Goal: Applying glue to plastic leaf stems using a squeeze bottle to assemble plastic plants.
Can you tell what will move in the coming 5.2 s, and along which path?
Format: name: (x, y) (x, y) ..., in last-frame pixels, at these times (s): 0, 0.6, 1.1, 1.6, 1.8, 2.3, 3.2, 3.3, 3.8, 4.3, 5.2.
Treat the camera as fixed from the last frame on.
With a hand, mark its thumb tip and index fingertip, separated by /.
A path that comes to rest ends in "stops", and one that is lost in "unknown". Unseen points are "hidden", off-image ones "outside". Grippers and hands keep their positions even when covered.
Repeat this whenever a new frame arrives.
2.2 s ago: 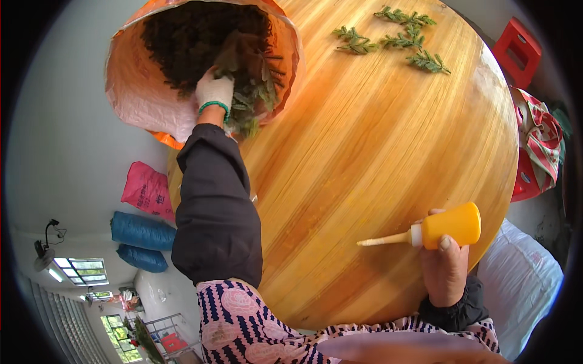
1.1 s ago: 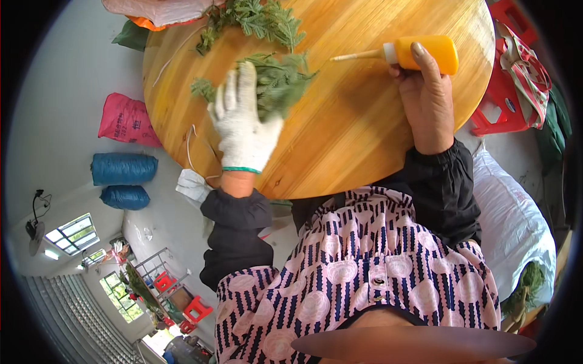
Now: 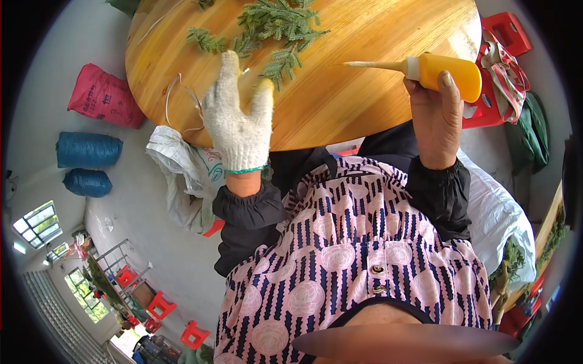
yellow squeeze glue bottle: (445, 75) (418, 72) (374, 79) (336, 87) (344, 93) (371, 89) (401, 72) (408, 70) (436, 56) (432, 56) (428, 56)
green plastic fir sprig: (282, 65) (279, 78) (292, 72) (284, 71) (288, 71) (287, 74) (291, 74) (291, 73) (238, 113) hidden hidden
left hand: (263, 86)/(236, 57) (255, 91)/(235, 65) (289, 83)/(258, 53) (290, 84)/(248, 54) (291, 84)/(253, 53) (285, 83)/(261, 55) (282, 82)/(262, 55) (281, 81)/(262, 54) (224, 130)/(201, 116) (174, 179)/(159, 174) (239, 84)/(222, 65)
right hand: (448, 74)/(439, 57) (411, 76)/(410, 55) (342, 92)/(359, 54) (304, 104)/(324, 57) (311, 109)/(326, 65) (339, 102)/(355, 63) (376, 78)/(385, 55) (383, 76)/(390, 56) (424, 52)/(422, 45) stops

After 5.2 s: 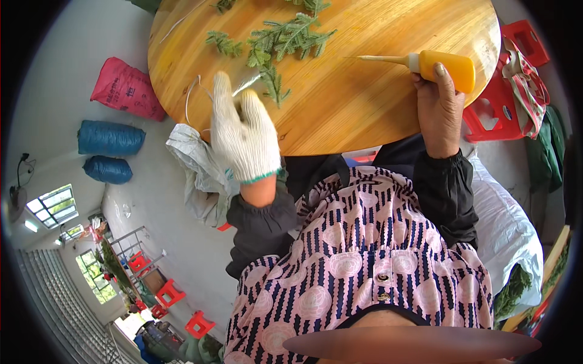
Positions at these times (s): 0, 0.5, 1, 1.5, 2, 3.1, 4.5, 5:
yellow squeeze glue bottle: (444, 69) (441, 70) (444, 69) (448, 71) (398, 73) (370, 79) (388, 58) (393, 49)
green plastic fir sprig: (272, 84) (280, 85) (291, 104) (306, 76) (310, 77) (310, 76) (321, 63) (318, 64)
left hand: (251, 93)/(234, 74) (269, 67)/(259, 55) (272, 101)/(282, 68) (297, 95)/(277, 67) (297, 97)/(258, 66) (291, 100)/(274, 71) (313, 80)/(294, 50) (308, 82)/(293, 53)
right hand: (441, 66)/(437, 55) (438, 67)/(433, 59) (441, 68)/(437, 58) (446, 68)/(444, 56) (375, 88)/(383, 52) (337, 97)/(348, 68) (355, 81)/(362, 44) (363, 67)/(371, 40)

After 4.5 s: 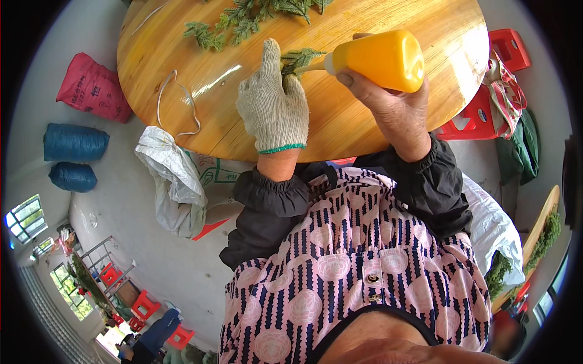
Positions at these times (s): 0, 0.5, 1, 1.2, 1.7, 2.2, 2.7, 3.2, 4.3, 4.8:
yellow squeeze glue bottle: (375, 59) (380, 50) (399, 44) (403, 44) (437, 53) (431, 60) (421, 61) (419, 55) (391, 58) (385, 70)
green plastic fir sprig: (299, 61) (295, 62) (293, 60) (290, 61) (160, 149) hidden hidden hidden hidden hidden
green plastic fir sprig: (204, 35) (204, 35) (204, 35) (204, 35) (204, 35) (204, 35) (181, 51) (276, 75) (296, 70) (295, 70)
left hand: (289, 78)/(271, 46) (283, 80)/(271, 49) (278, 79)/(267, 49) (275, 79)/(264, 49) (170, 169)/(160, 158) (137, 154)/(122, 141) (191, 61)/(166, 54) (247, 100)/(244, 58) (273, 90)/(251, 61) (287, 90)/(246, 60)
right hand: (340, 80)/(349, 44) (348, 66)/(357, 40) (370, 53)/(378, 38) (377, 49)/(382, 35) (432, 46)/(425, 38) (428, 54)/(426, 47) (415, 55)/(412, 48) (414, 50)/(410, 43) (373, 63)/(374, 48) (363, 80)/(373, 49)

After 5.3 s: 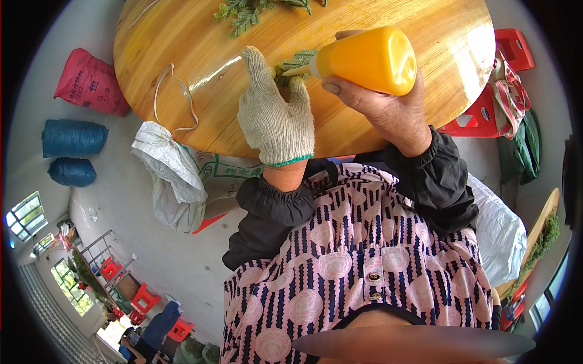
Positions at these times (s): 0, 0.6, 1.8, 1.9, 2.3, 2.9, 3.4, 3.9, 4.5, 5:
yellow squeeze glue bottle: (366, 60) (395, 47) (437, 39) (445, 43) (446, 49) (442, 57) (432, 51) (413, 52) (364, 44) (392, 39)
green plastic fir sprig: (295, 66) (304, 66) (299, 66) (298, 63) (157, 179) hidden hidden hidden hidden hidden
green plastic fir sprig: hidden hidden hidden hidden hidden (235, 6) (187, 14) (278, 68) (283, 68) (290, 68)
left hand: (296, 80)/(251, 52) (295, 84)/(258, 54) (284, 83)/(259, 50) (280, 80)/(263, 47) (164, 194)/(149, 187) (178, 68)/(168, 51) (171, 39)/(159, 25) (251, 91)/(241, 63) (263, 89)/(260, 59) (259, 92)/(256, 64)
right hand: (330, 89)/(336, 47) (363, 68)/(371, 35) (424, 42)/(423, 30) (435, 38)/(432, 32) (443, 42)/(436, 34) (434, 50)/(432, 44) (426, 46)/(420, 40) (398, 61)/(394, 33) (328, 67)/(336, 37) (359, 55)/(364, 31)

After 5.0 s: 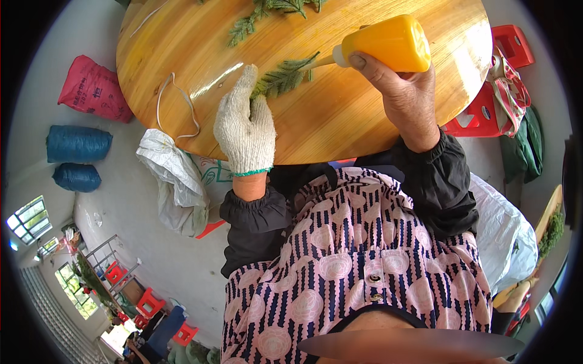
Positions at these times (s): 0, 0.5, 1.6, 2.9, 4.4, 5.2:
yellow squeeze glue bottle: (385, 45) (403, 36) (417, 40) (328, 39) (332, 15) (355, 10)
green plastic fir sprig: (243, 29) (243, 29) (243, 29) (252, 79) (257, 81) (257, 84)
left hand: (256, 101)/(252, 74) (255, 102)/(249, 75) (156, 158)/(141, 143) (244, 104)/(222, 65) (246, 103)/(235, 63) (242, 107)/(231, 67)
right hand: (353, 64)/(357, 38) (378, 47)/(381, 30) (411, 36)/(408, 28) (295, 68)/(301, 42) (307, 30)/(309, 5) (339, 20)/(334, 15)

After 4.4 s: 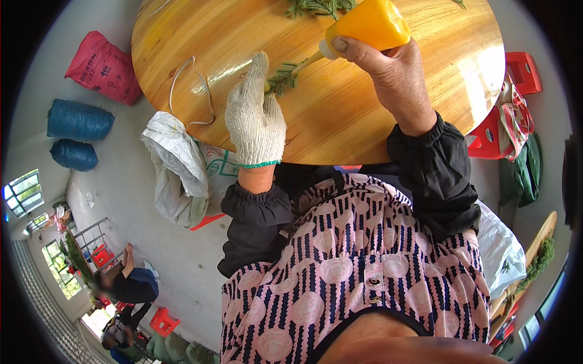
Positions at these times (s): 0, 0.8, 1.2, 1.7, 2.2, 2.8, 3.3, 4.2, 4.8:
yellow squeeze glue bottle: (366, 27) (385, 26) (407, 27) (478, 98) (475, 93) (475, 87) (471, 83) (467, 87) (409, 67)
green plastic fir sprig: (283, 78) (282, 82) (281, 74) (384, 9) hidden hidden hidden hidden hidden
green plastic fir sprig: hidden hidden hidden hidden hidden (258, 34) (292, 61) (320, 67) (323, 62)
left hand: (264, 98)/(261, 57) (260, 102)/(256, 60) (258, 98)/(255, 59) (359, 8)/outside outside (227, 11)/outside (276, 34)/(282, 23) (298, 72)/(317, 46) (303, 87)/(291, 59)
right hand: (341, 38)/(345, 14) (370, 32)/(364, 26) (393, 30)/(386, 28) (476, 91)/(473, 85) (474, 90)/(472, 82) (474, 80)/(470, 73) (469, 78)/(468, 70) (466, 86)/(464, 72) (379, 80)/(385, 50)

